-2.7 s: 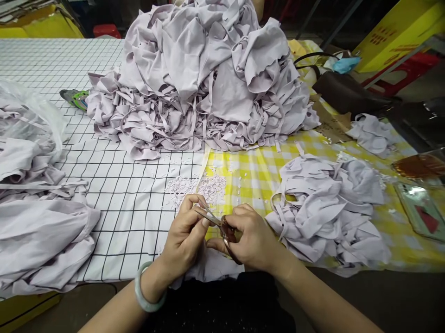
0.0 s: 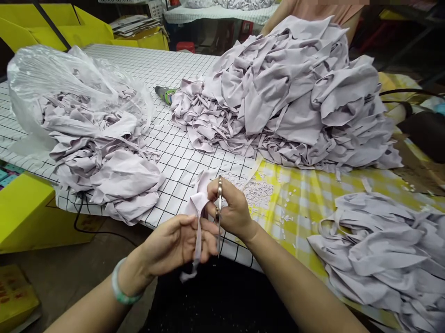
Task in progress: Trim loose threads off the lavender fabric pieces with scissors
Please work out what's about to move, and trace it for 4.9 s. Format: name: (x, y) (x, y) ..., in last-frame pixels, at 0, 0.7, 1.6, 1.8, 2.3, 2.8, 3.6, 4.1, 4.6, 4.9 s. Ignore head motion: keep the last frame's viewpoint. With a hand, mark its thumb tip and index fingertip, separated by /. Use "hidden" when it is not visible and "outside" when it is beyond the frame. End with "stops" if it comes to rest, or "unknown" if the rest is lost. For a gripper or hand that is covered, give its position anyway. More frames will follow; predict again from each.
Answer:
metal scissors with copper handles: (220, 211) (196, 210) (257, 222) (259, 222) (265, 228) (275, 238) (420, 155) (419, 181) outside hidden
lavender fabric piece with straps: (199, 211) (176, 223) (214, 206) (215, 206) (221, 207) (210, 220) (319, 85) hidden hidden hidden
lavender fabric piece with straps: hidden hidden hidden hidden hidden hidden hidden (379, 208) outside outside
crumpled lavender fabric piece: hidden hidden hidden hidden hidden hidden hidden hidden (334, 138) (325, 170)
left hand: (196, 214)/(218, 234) (167, 167)/(174, 184) (249, 201)/(252, 218) (251, 203)/(254, 220) (261, 209)/(263, 225) (217, 216)/(213, 209) (334, 105)/(334, 102) (338, 172)/(354, 161) (366, 139)/(358, 136) (341, 164)/(343, 153)
right hand: (212, 200)/(212, 203) (170, 216)/(183, 212) (241, 231)/(263, 233) (242, 228)/(264, 234) (249, 230)/(269, 244) (246, 244)/(260, 222) (387, 153)/(400, 162) (399, 175)/(421, 183) outside outside

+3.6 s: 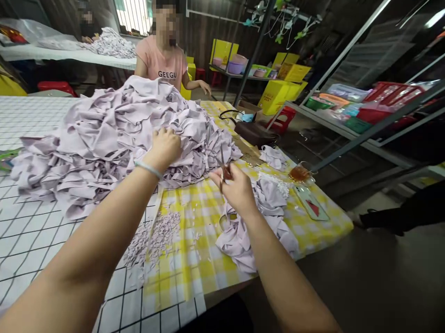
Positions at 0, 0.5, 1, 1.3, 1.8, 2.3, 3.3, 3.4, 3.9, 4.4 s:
metal scissors with copper handles: (224, 168) (246, 170) (285, 164) (326, 167) (355, 164) (318, 203) (195, 282) (194, 276) (155, 292) (162, 277)
lavender fabric piece with straps: hidden (242, 195) (250, 188) (266, 187) (291, 191) (246, 261) (179, 305) (176, 313) outside (173, 326)
crumpled lavender fabric piece: hidden hidden (206, 156) (212, 180) (220, 171) (216, 171) stops
left hand: (182, 143)/(183, 140) (215, 181)/(219, 169) (216, 154)/(213, 152) (212, 176)/(212, 167) (226, 170)/(232, 165) (210, 270)/(208, 293) (150, 322)/(161, 327) (144, 328)/outside (116, 281)/(130, 294) (131, 273)/(141, 290)
right hand: (211, 173)/(221, 174) (239, 170)/(247, 171) (258, 173)/(266, 172) (286, 170)/(299, 169) (307, 165)/(327, 164) (289, 220)/(293, 212) (166, 283)/(177, 281) (164, 281)/(172, 278) (124, 315)/(143, 299) (144, 305)/(171, 289)

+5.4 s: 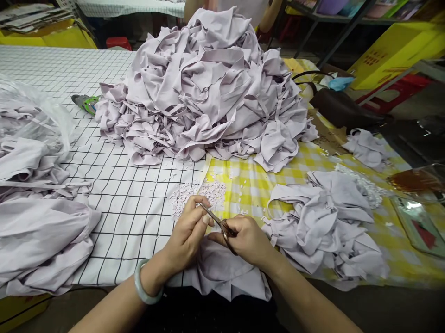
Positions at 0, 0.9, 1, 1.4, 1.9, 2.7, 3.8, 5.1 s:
metal scissors with copper handles: (222, 227) (264, 321) outside (228, 279) (215, 257) (212, 232) (221, 230) (356, 218)
lavender fabric piece with straps: (226, 273) (183, 274) (181, 268) (171, 269) (175, 274) (164, 257) (169, 252) hidden
left hand: (207, 214)/(212, 228) (208, 289)/(220, 321) (205, 274)/(216, 286) (183, 287)/(200, 287) (178, 293)/(190, 307) (193, 222)/(202, 230) (204, 222)/(210, 234) (312, 201)/(328, 204)
right hand: (204, 237)/(233, 243) (230, 305)/(240, 315) outside (199, 294)/(213, 281) (184, 270)/(194, 260) (194, 247)/(220, 248) (207, 234)/(235, 245) (336, 210)/(347, 221)

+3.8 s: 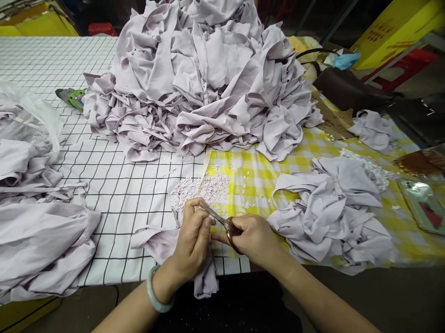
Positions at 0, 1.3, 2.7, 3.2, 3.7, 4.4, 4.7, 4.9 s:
metal scissors with copper handles: (226, 225) (367, 204) hidden outside (262, 227) (221, 238) stops
lavender fabric piece with straps: hidden (348, 186) outside (398, 250) (235, 292) (204, 290) (207, 283) (207, 281)
left hand: (208, 218)/(215, 230) (320, 189)/(337, 192) outside (326, 262)/(318, 265) (226, 297)/outside (198, 228)/(207, 244) (200, 226)/(209, 239) (201, 227)/(209, 238)
right hand: (212, 230)/(241, 238) (345, 197)/(356, 207) outside (444, 213)/outside (232, 264)/(240, 240) (203, 261)/(228, 251) (205, 263)/(232, 251) (205, 262)/(232, 250)

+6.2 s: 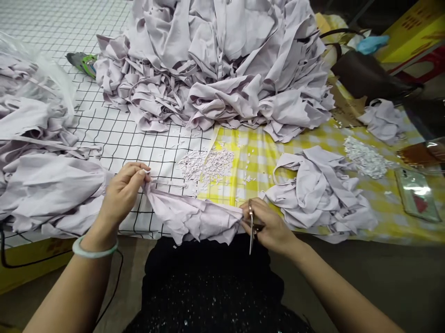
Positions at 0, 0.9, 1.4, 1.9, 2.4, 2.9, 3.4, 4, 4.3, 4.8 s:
metal scissors with copper handles: (251, 227) (201, 212) (163, 209) (181, 191) (153, 210) (209, 196) (215, 195) (220, 195) (228, 195) (179, 213)
lavender fabric piece with straps: (193, 218) (172, 229) (158, 242) (151, 219) (123, 236) (144, 208) (154, 202) (159, 202) (166, 201) (153, 220)
left hand: (147, 171)/(147, 180) (173, 224)/(184, 231) (133, 235)/(134, 263) (135, 227)/(153, 237) (65, 184)/(91, 200) (187, 182)/(194, 199) (197, 183)/(203, 199) (208, 183)/(212, 199) (218, 183)/(220, 197) (143, 222)/(139, 207)
right hand: (243, 223)/(246, 224) (185, 224)/(189, 212) (157, 230)/(141, 224) (161, 187)/(155, 181) (124, 223)/(139, 216) (193, 212)/(218, 208) (198, 207)/(221, 206) (206, 202)/(228, 210) (216, 198)/(239, 211) (169, 235)/(174, 213)

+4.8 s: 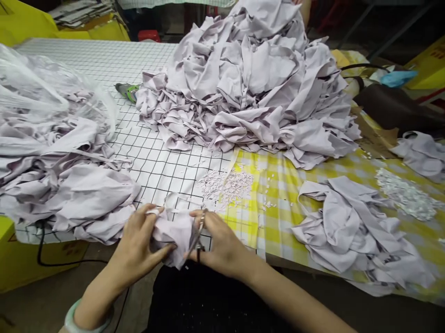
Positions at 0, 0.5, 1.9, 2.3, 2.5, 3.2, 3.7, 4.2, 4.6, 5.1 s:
metal scissors with copper handles: (200, 231) hidden hidden hidden hidden outside outside (341, 253) (374, 186) (311, 247)
lavender fabric piece with straps: (175, 235) (303, 143) hidden hidden hidden hidden hidden hidden hidden hidden
lavender fabric piece with straps: hidden outside outside hidden outside outside (367, 224) (329, 239) (341, 247) (309, 237)
left hand: (166, 235)/(164, 220) (286, 148)/(304, 140) (330, 206)/(333, 196) (348, 181)/(347, 201) (298, 183)/(290, 199) (364, 240)/(356, 250) (366, 260)/(336, 247) (313, 235)/(309, 258) (280, 230)/(282, 249) (280, 216)/(276, 239)

